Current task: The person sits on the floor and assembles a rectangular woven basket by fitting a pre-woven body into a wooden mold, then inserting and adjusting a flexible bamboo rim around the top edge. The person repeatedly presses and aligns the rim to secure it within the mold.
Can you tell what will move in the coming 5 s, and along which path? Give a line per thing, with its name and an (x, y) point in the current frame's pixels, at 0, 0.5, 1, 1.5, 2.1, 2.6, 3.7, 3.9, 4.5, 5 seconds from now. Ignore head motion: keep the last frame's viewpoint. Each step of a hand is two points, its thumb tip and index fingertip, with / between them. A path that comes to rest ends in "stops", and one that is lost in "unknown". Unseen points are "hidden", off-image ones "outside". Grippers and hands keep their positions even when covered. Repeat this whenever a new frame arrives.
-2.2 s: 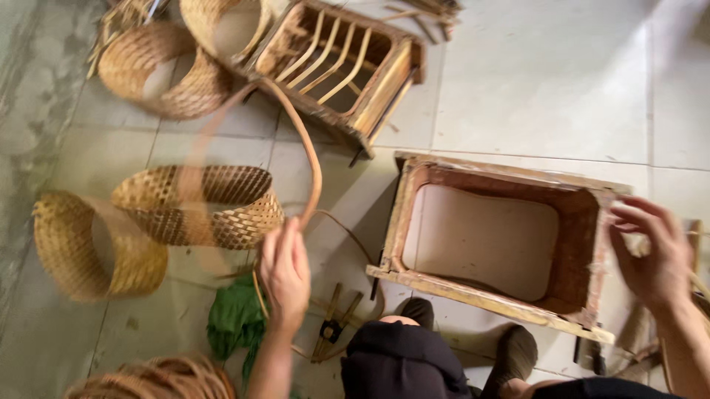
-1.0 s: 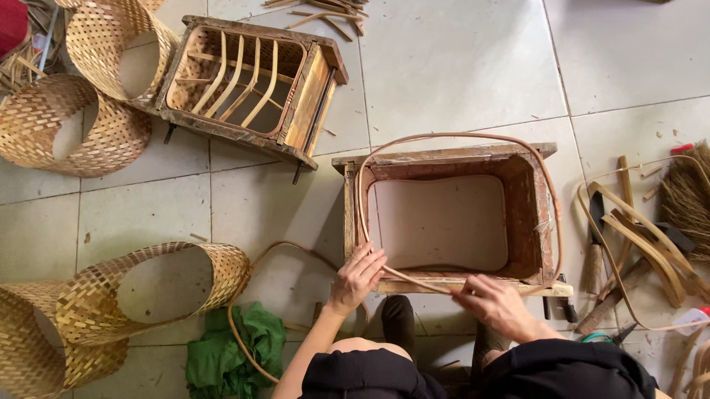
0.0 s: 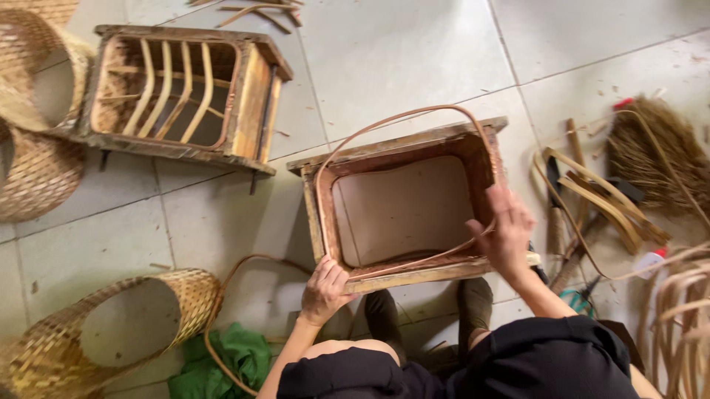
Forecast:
thick reddish bamboo rim hoop: (407, 194) (412, 205) (412, 207) (410, 208) (404, 202) (408, 205) (407, 212) stops
left hand: (356, 294)/(346, 276) (359, 290)/(346, 274) (370, 284)/(351, 272) (372, 282)/(349, 272) (372, 291)/(350, 275) (322, 207)/(310, 207) (392, 171)/(386, 168) (390, 177)/(383, 173) (410, 175)/(398, 165) (402, 176)/(396, 169)
right hand: (464, 227)/(475, 200) (497, 247)/(498, 225) (505, 259)/(495, 238) (497, 252)/(499, 240) (411, 135)/(390, 120) (402, 166)/(382, 150) (485, 143)/(466, 112) (486, 152)/(468, 120) (556, 198)/(534, 174) (501, 268)/(488, 243)

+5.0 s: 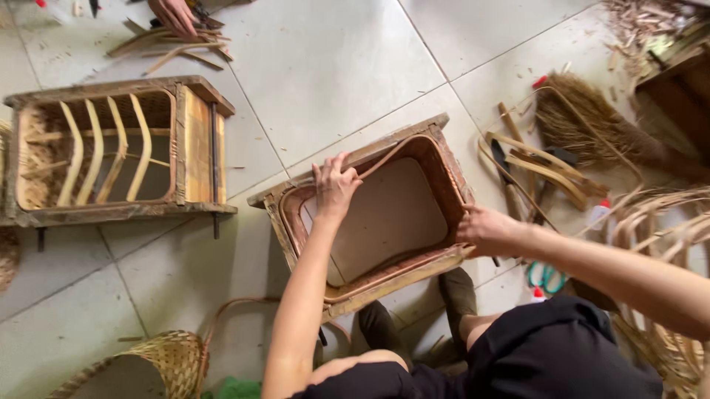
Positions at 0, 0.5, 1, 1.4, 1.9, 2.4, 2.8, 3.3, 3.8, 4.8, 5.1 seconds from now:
woven bamboo basket body: (128, 371) (128, 371) (128, 371) (128, 371) (128, 371) (128, 371) (128, 371) (128, 371) outside (357, 177) (361, 173)
left hand: (361, 183)/(353, 177) (359, 189)/(351, 185) (358, 189)/(351, 187) (369, 182)/(343, 152) (373, 171)/(347, 159) (407, 281)/(390, 245) (405, 298)/(403, 268) (395, 265)/(381, 240) (117, 350)/(115, 363) (208, 284)/(261, 228) (357, 250)/(362, 235)
right hand: (470, 248)/(454, 228) (445, 168)/(436, 136) (442, 166)/(424, 135) (388, 279)/(381, 272) (374, 279)/(378, 273) (468, 274)/(446, 253) (471, 254)/(465, 250) (464, 238)/(466, 236) (458, 229)/(443, 218) (457, 139)/(446, 105) (340, 117)/(330, 101)

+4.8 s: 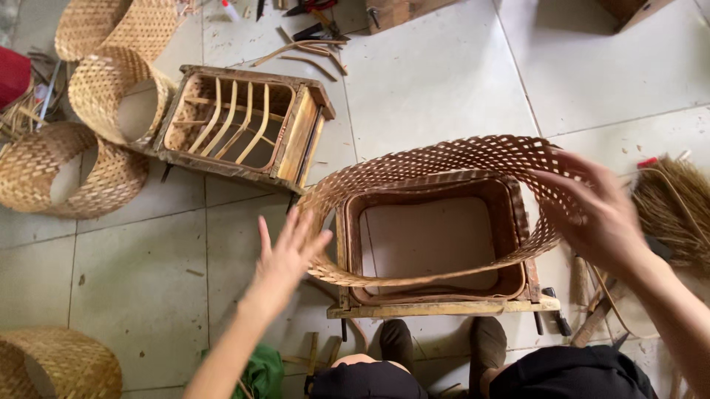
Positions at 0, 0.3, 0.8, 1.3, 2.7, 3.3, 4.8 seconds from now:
woven bamboo basket body: (430, 213) (434, 209) (434, 234) (433, 198) (438, 247) (439, 246) (428, 244)
left hand: (273, 261)/(330, 229) (408, 278)/(416, 265) (390, 214)/(394, 196) (258, 211)/(219, 189) (355, 242)/(351, 241) (406, 265)/(396, 224) (421, 265)/(418, 235)
right hand: (540, 205)/(537, 171) (429, 154)/(424, 137) (423, 232)/(421, 208) (431, 204)/(421, 200) (432, 245)/(435, 246) (422, 250)/(423, 247) (496, 258)/(499, 240)

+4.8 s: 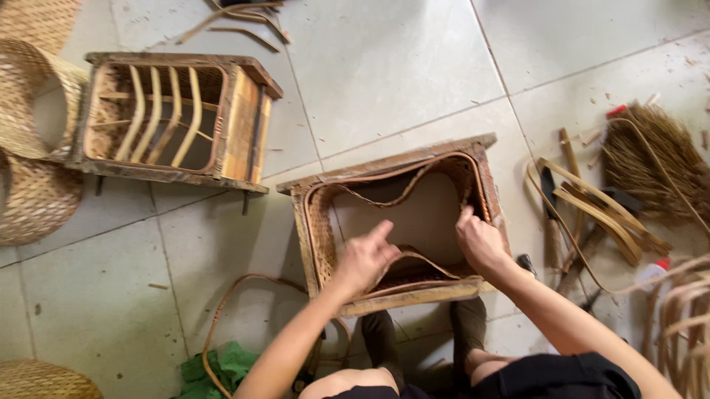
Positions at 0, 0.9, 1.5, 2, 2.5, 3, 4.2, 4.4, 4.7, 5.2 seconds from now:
left hand: (392, 248)/(385, 217) (424, 289)/(406, 240) (431, 307)/(418, 272) (423, 283)/(421, 276) (401, 196)/(392, 154) (401, 194)/(384, 154) (393, 188)/(382, 163) (395, 185)/(382, 164) (423, 301)/(409, 263) (408, 322)/(414, 294)
right hand: (469, 228)/(470, 210) (418, 225)/(410, 212) (406, 273)/(396, 262) (492, 296)/(489, 279) (374, 219)/(370, 206) (402, 194)/(394, 188) (362, 200)/(355, 192) (365, 197)/(358, 190) (390, 279)/(385, 276) (393, 293)/(389, 285)

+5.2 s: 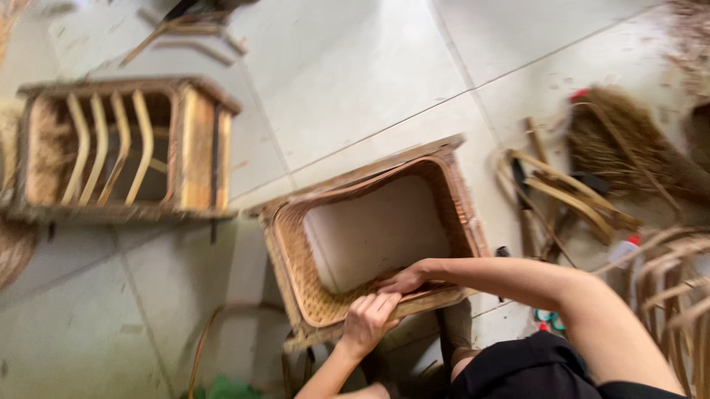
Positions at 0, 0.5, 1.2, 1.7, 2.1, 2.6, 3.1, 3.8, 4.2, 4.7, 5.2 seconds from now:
thin pale rectangular bamboo hoop: (588, 186) (588, 186) (588, 186) (588, 186) (588, 186) (582, 182) (401, 206) (381, 234) stops
left hand: (395, 324)/(397, 296) (394, 307)/(389, 291) (387, 300)/(388, 289) (390, 299)/(386, 289) (391, 326)/(388, 302) (401, 297)/(396, 271) (386, 275)/(400, 263) (391, 286)/(398, 277) (384, 281)/(387, 272) (353, 238)/(358, 219) (351, 215)/(345, 197)
right hand: (378, 296)/(373, 287) (409, 308)/(405, 292) (417, 304)/(398, 290) (413, 299)/(395, 287) (422, 286)/(409, 272) (542, 212)/(547, 209) (477, 180)/(459, 151) (387, 172)/(390, 168) (415, 163)/(424, 159) (442, 170)/(425, 158) (446, 218)/(433, 194)

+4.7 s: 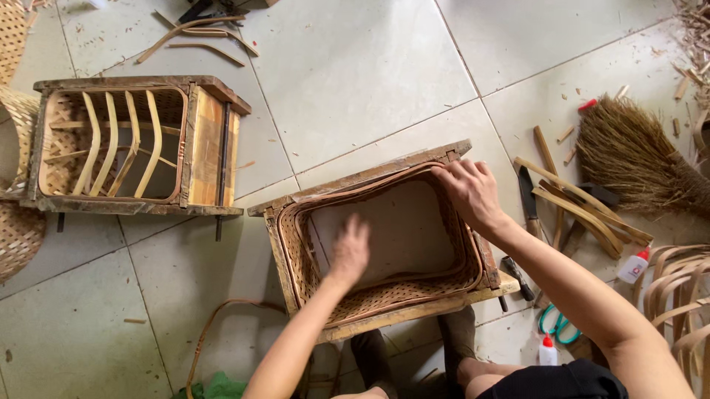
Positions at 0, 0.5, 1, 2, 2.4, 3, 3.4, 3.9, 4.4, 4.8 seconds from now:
thin pale rectangular bamboo hoop: (383, 234) (381, 237) (382, 238) (382, 239) (383, 245) stops
left hand: (357, 242)/(364, 223) (356, 219)/(351, 201) (362, 224)/(361, 219) (361, 238)/(367, 221) (347, 297)/(343, 302) (346, 292)/(344, 301) (345, 296)/(347, 303) (344, 262)/(311, 240) (348, 253)/(321, 229) (400, 276)/(385, 260)
right hand: (450, 177)/(433, 165) (453, 226)/(441, 202) (449, 229)/(434, 203) (403, 282)/(412, 283) (397, 282)/(400, 283) (391, 273)/(385, 267) (399, 290)/(391, 289) (368, 192)/(355, 203) (381, 195)/(372, 201) (380, 197)/(367, 207)

